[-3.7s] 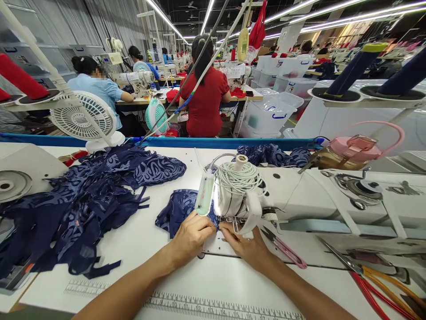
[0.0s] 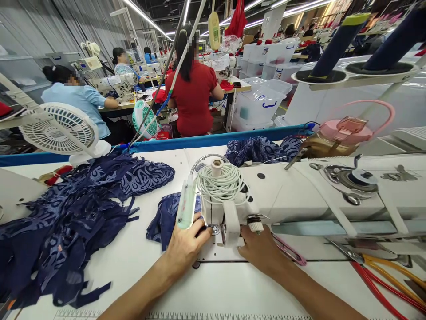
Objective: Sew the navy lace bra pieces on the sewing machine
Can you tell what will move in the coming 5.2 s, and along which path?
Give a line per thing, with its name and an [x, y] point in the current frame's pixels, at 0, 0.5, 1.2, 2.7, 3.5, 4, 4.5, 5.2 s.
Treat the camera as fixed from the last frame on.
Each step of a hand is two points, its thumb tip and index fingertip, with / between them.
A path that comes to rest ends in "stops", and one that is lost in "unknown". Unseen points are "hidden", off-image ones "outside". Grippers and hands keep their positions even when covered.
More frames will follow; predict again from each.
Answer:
navy lace bra: [169, 219] [167, 218] [168, 216] [157, 247] stops
pink thread snips: [286, 248] [286, 248] [286, 248] [286, 248] [286, 248] [275, 241] [210, 259] [244, 252]
left hand: [204, 230]/[213, 231] [193, 230]/[208, 229] [192, 230]/[207, 232] [181, 269]/[189, 273] [186, 264]/[195, 259] [195, 247]/[198, 256] [190, 245]/[193, 253] [183, 263]/[184, 262]

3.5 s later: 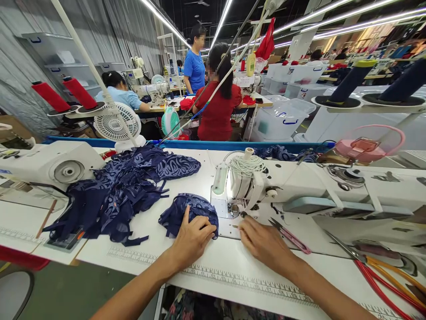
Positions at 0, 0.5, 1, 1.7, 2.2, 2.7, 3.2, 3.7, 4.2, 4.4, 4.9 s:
navy lace bra: [188, 214] [188, 216] [189, 215] [187, 213] [191, 224] [195, 251] [216, 250] [219, 258] [220, 257] [220, 255] [207, 240]
pink thread snips: [290, 236] [285, 230] [230, 231] [260, 227] [282, 224] stops
left hand: [210, 231]/[217, 230] [217, 221]/[219, 228] [215, 218]/[216, 225] [208, 229]/[209, 229] [206, 220]/[204, 229] [212, 235]/[209, 237] [213, 233]/[212, 233] [219, 245]/[218, 247] [218, 252]/[216, 246] [221, 246]/[218, 246] [211, 225]/[212, 230]
right hand: [246, 228]/[245, 233] [292, 234]/[285, 230] [229, 232]/[238, 242] [264, 223]/[266, 219] [206, 235]/[207, 227] [214, 246]/[211, 234] [228, 230]/[224, 238] [220, 238]/[224, 247] [224, 249]/[230, 257] [224, 243]/[227, 249] [226, 252]/[223, 246]

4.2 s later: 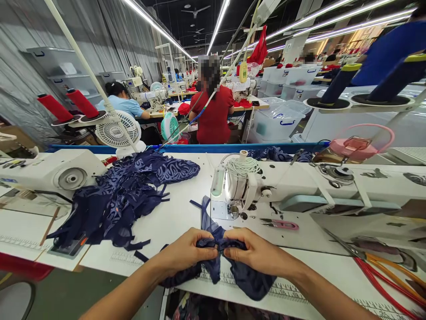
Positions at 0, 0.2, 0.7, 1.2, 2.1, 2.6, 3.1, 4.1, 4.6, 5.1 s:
navy lace bra: [220, 258] [220, 255] [207, 241] [208, 265] [200, 257] [184, 262] [117, 241] [202, 227] [197, 225] [200, 224]
left hand: [218, 252]/[216, 247] [221, 246]/[218, 246] [210, 226]/[212, 231] [203, 244]/[207, 238] [180, 231]/[183, 238] [161, 236]/[166, 239] unknown
right hand: [223, 249]/[230, 257] [224, 244]/[227, 250] [225, 252]/[223, 247] [212, 235]/[214, 242] [207, 235]/[206, 239] [187, 232]/[190, 239] [115, 252]/[128, 245] [236, 227]/[227, 226] [234, 220]/[235, 227] [236, 217]/[230, 213]

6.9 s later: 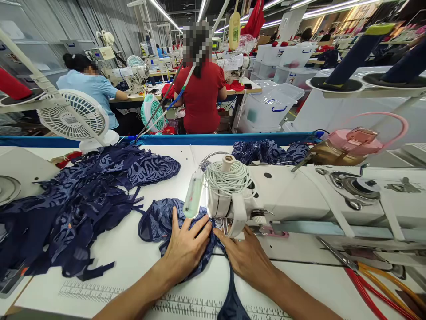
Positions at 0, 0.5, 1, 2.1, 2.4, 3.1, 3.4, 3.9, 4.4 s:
navy lace bra: [188, 236] [194, 233] [202, 229] [205, 228] [206, 227] [206, 230] [208, 229] [206, 226] [205, 227]
left hand: [207, 236]/[213, 226] [190, 253]/[206, 248] [200, 232]/[210, 232] [204, 231]/[213, 228] [207, 232]/[215, 230] [198, 230]/[210, 223] [200, 236]/[211, 237] [204, 235]/[214, 233] [201, 233]/[214, 230]
right hand: [229, 239]/[213, 227] [235, 266]/[223, 252] [241, 249]/[218, 244] [238, 261]/[214, 247] [235, 261]/[211, 246] [234, 262]/[212, 244] [233, 263]/[212, 246] [234, 266]/[212, 247] [234, 263]/[211, 242]

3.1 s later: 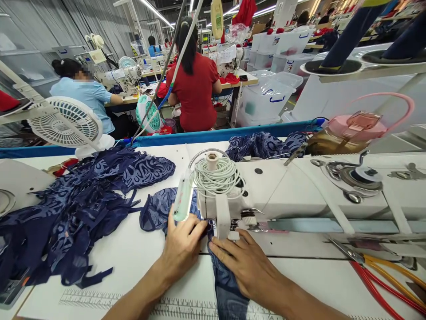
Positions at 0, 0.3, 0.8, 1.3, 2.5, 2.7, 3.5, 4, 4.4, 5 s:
navy lace bra: [203, 230] [205, 230] [203, 226] [202, 227] [199, 223] [199, 221] [191, 220] [186, 211] [190, 213] [186, 210]
left hand: [195, 231]/[207, 224] [196, 237]/[208, 238] [201, 236]/[211, 233] [198, 233]/[212, 230] [203, 232]/[212, 232] [204, 234]/[212, 234] [205, 239]/[212, 239] [205, 232]/[213, 228] [204, 237]/[212, 234] [202, 232]/[209, 232]
right hand: [233, 261]/[209, 245] [232, 263]/[210, 246] [234, 266]/[210, 248] [233, 263]/[209, 243] [232, 258]/[209, 240] [230, 258]/[209, 241] [231, 262]/[209, 252] [233, 259]/[210, 245] [233, 262]/[212, 249] [228, 255]/[212, 246]

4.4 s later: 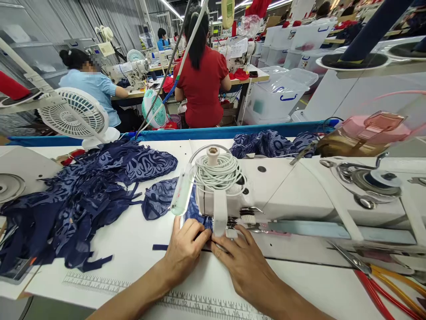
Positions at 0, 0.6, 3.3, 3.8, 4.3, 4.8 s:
navy lace bra: [189, 209] [185, 206] [141, 238] [116, 248] [63, 288] [161, 268]
left hand: [202, 233]/[210, 231] [201, 228]/[207, 228] [110, 241]/[127, 241] [89, 308]/[124, 258] [51, 220]/[77, 209] [185, 225]/[189, 221]
right hand: [229, 260]/[209, 245] [225, 252]/[210, 243] unknown

